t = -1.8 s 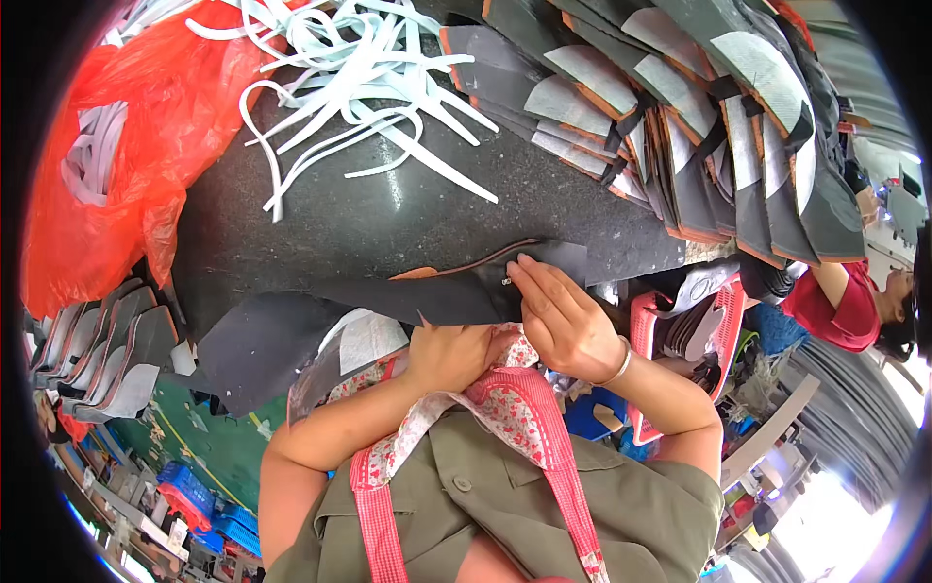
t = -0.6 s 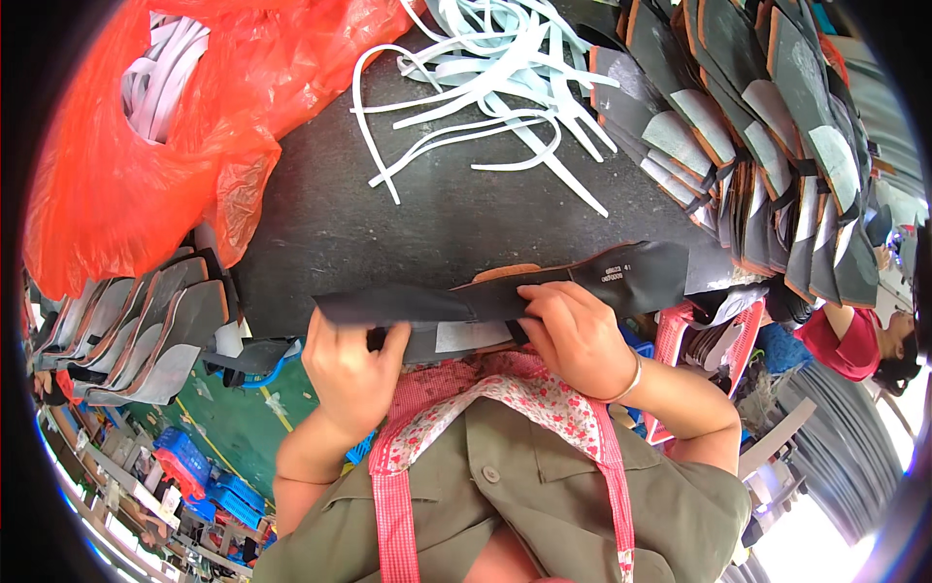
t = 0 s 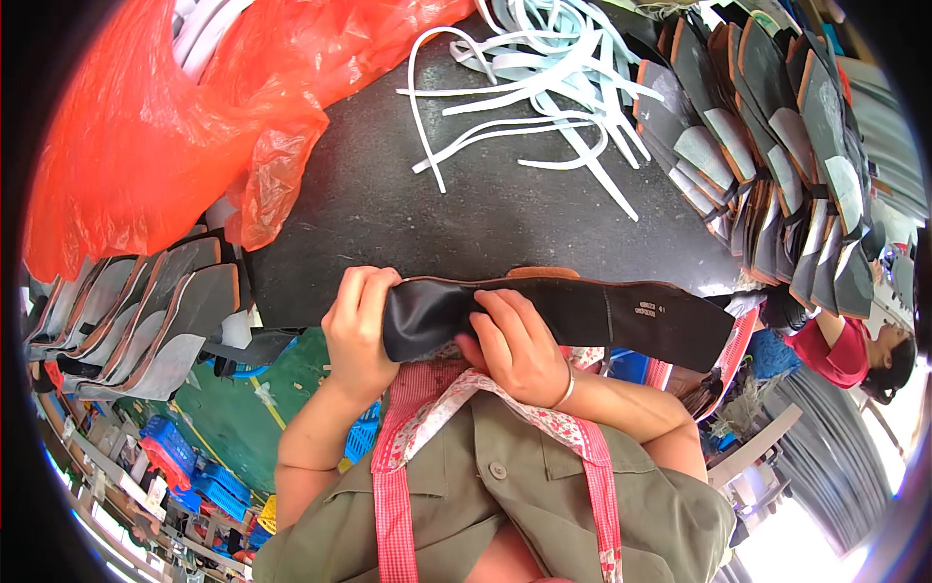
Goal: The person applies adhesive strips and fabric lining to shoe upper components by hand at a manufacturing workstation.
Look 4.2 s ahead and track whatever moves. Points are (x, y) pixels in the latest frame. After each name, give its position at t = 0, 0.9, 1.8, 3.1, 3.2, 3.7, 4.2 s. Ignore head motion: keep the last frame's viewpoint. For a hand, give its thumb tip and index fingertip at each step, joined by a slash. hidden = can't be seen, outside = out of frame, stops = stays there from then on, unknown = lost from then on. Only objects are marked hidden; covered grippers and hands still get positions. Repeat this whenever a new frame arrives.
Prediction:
black shoe upper with lining and orange trim: (545, 309) (539, 311) (541, 294) (510, 324) (512, 330) (560, 336) (560, 336)
black shoe upper with lining and orange trim: (837, 172) (837, 172) (837, 172) (833, 184) (823, 159) (564, 247) (556, 260)
left hand: (408, 310)/(393, 277) (380, 297)/(397, 260) (519, 322)/(520, 307) (490, 352)/(486, 332) (511, 356)/(502, 337) (466, 83)/(460, 71) (541, 318)/(541, 301)
right hand: (467, 347)/(476, 317) (473, 359)/(478, 343) (570, 330)/(575, 307) (815, 197)/(847, 197) (830, 176)/(853, 167) (548, 314)/(565, 270) (593, 217)/(567, 187)

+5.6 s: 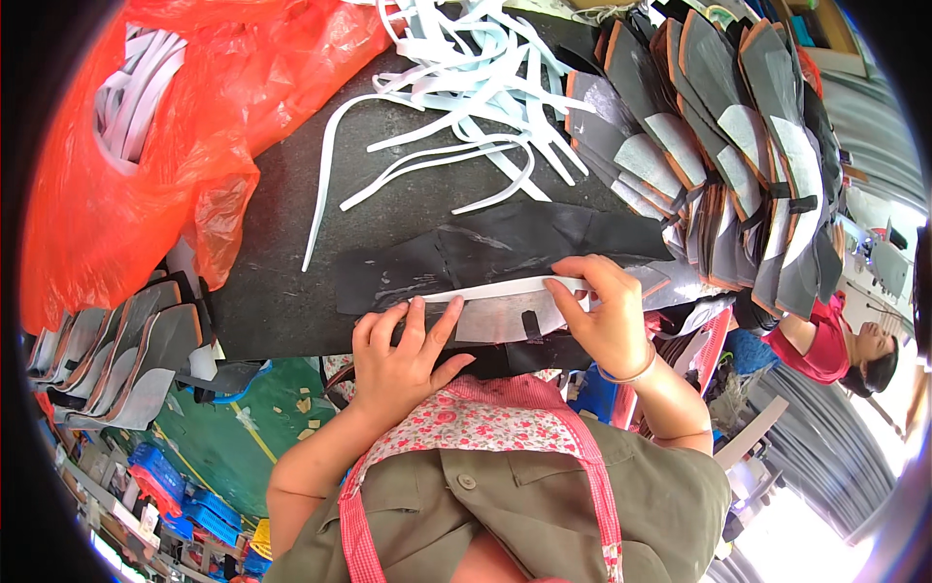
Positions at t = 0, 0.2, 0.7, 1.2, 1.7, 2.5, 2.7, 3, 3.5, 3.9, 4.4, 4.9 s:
black shoe upper with lining and orange trim: (502, 289) (505, 286) (521, 272) (509, 279) (477, 282) (473, 308) (471, 311) (467, 316) (472, 317) (475, 317) (487, 321) (492, 320)
white adhesive strip: (498, 289) (499, 289) (515, 282) (512, 281) (479, 285) (457, 307) (432, 320) (418, 329) (386, 331) (403, 319) hidden hidden
left hand: (466, 353)/(449, 301) (476, 349)/(459, 300) (540, 339)/(544, 281) (522, 335)/(527, 312) (526, 355)/(532, 317) (565, 351)/(560, 304) (564, 354)/(555, 308) (560, 358)/(550, 313) (454, 370)/(457, 328) (437, 368)/(441, 325) (391, 340)/(372, 334) (378, 318)/(338, 296)
right hand: (553, 285)/(562, 271) (545, 285)/(560, 273) (598, 277)/(611, 265) (593, 258)/(617, 256) (584, 277)/(590, 278) (592, 338)/(598, 320) (591, 334)/(597, 318) (588, 328)/(596, 317) (581, 332)/(592, 322) (568, 328)/(565, 313) (507, 349)/(511, 326) (517, 343)/(518, 330)

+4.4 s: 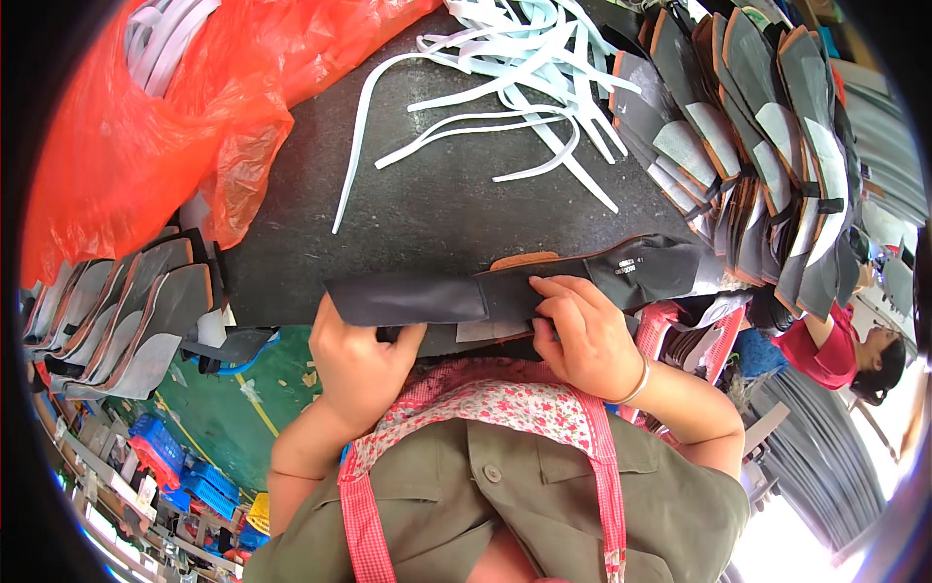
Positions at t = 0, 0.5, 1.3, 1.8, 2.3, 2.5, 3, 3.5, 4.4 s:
left hand: (418, 310)/(399, 302) (405, 286)/(365, 260) (392, 288)/(376, 261) (387, 282)/(377, 255) (382, 284)/(380, 250) (365, 280)/(382, 251) (388, 269)/(364, 247) (379, 267)/(367, 255) (505, 338)/(518, 300)
right hand: (535, 326)/(543, 302) (545, 321)/(549, 307) (477, 330)/(483, 298) (480, 344)/(485, 328) (455, 333)/(453, 309) (453, 345)/(453, 324) (439, 340)/(446, 322) (429, 337)/(438, 322) (549, 314)/(553, 296)

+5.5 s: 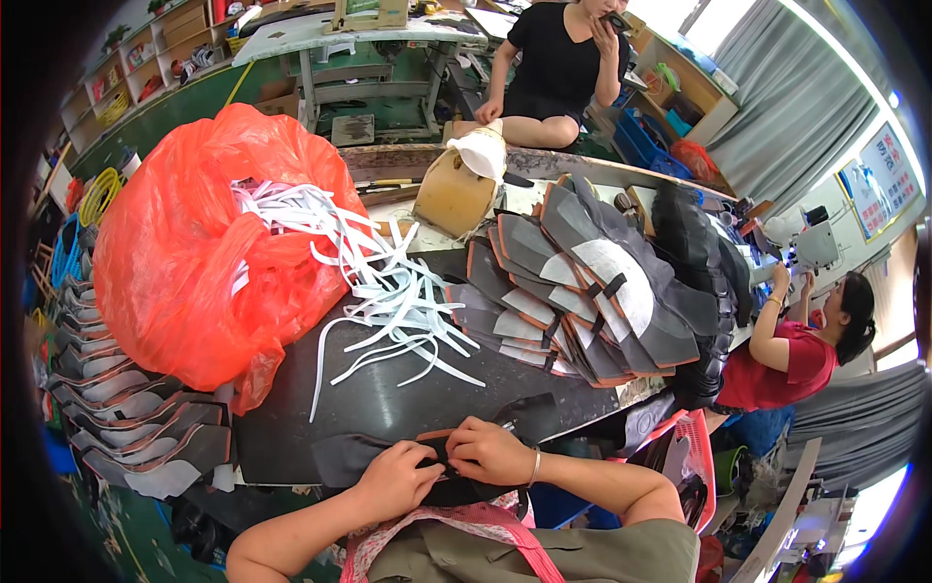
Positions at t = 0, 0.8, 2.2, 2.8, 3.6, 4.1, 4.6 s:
black shoe upper with lining and orange trim: (440, 455) (446, 459) (448, 464) (449, 458) (454, 445) (424, 502) (448, 508)
left hand: (433, 483)/(440, 469) (429, 488)/(436, 465) (461, 490)/(469, 455) (446, 486)/(446, 466) (425, 473)/(429, 463) (367, 516)/(377, 499) (387, 507)/(402, 495)
right hand: (454, 470)/(455, 463) (472, 481)/(461, 469) (518, 483)/(520, 431) (479, 485)/(475, 464) (493, 468)/(481, 452) (449, 524)/(451, 517) (468, 520)/(470, 513)

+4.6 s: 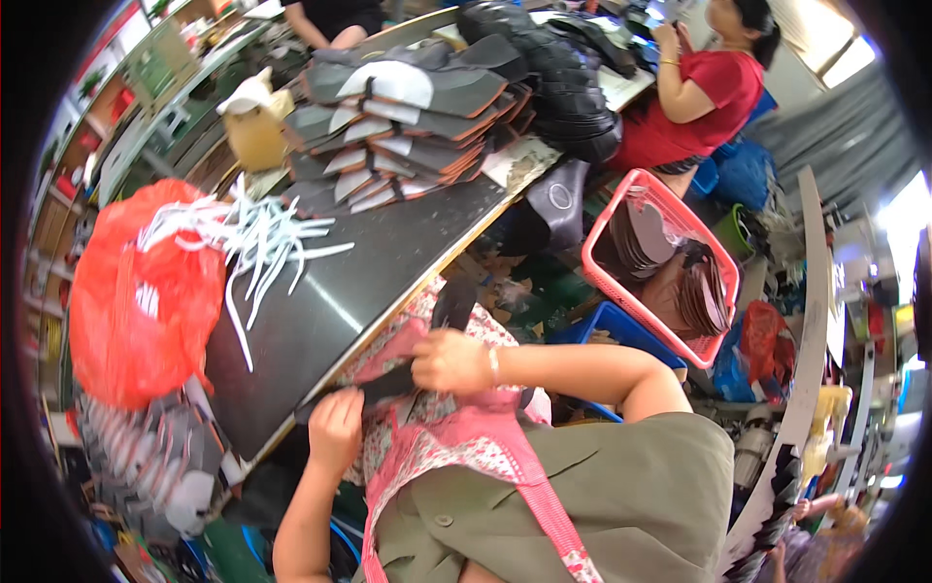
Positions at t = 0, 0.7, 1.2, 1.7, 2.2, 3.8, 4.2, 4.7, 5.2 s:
black shoe upper with lining and orange trim: (393, 382) (396, 362) (415, 339) stops
black shoe upper with lining and orange trim: (387, 85) (370, 80) (365, 98) (314, 292) (339, 308) (347, 308) (355, 300) (356, 301) (326, 329)
white adhesive strip: hidden hidden hidden (299, 266) (320, 325) (350, 312) (360, 303) (352, 306) (325, 331)
left hand: (356, 417)/(358, 398) (384, 411)/(380, 393) (261, 296)/(245, 290) (327, 316)/(321, 308) (342, 371)/(313, 349) (382, 337)/(346, 305) (382, 330)/(365, 289) (376, 338)/(361, 304) (382, 350)/(354, 321)
right hand: (436, 388)/(431, 379) (361, 140)/(358, 107) (363, 165)/(355, 116) (307, 268)/(305, 278) (326, 317)/(330, 322) (381, 284)/(379, 267) (400, 263)/(396, 248) (401, 260)/(407, 241) (373, 271)/(382, 263)

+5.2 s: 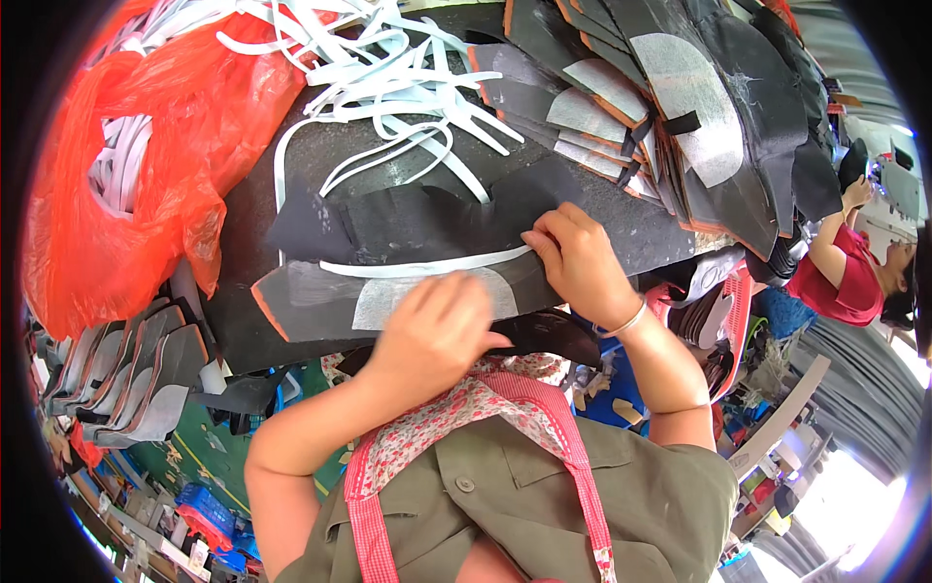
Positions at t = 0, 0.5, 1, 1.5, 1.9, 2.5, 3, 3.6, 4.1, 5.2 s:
black shoe upper with lining and orange trim: (425, 262) (415, 267) (447, 298) (442, 301) (436, 296) (436, 296) (430, 297) (418, 296) (439, 306) (439, 292)
white adhesive strip: (425, 268) (426, 270) (385, 315) (376, 319) (400, 281) (375, 290) hidden hidden hidden hidden
left hand: (490, 344)/(480, 295) (535, 322)/(525, 254) (530, 335)/(509, 299) (472, 355)/(460, 313) (420, 353)/(422, 300) (399, 348)/(408, 308) (350, 358)/(373, 304) (334, 311)/(310, 314) (317, 324)/(307, 288) (429, 328)/(422, 300)
right hand: (530, 233)/(545, 231) (516, 215)/(522, 173) (564, 327)/(570, 308) (561, 317)/(569, 306) (515, 316)/(511, 289) (511, 330)/(507, 307) (486, 342)/(494, 329) (422, 325)/(426, 297) (403, 352)/(395, 327) (480, 312)/(469, 284)

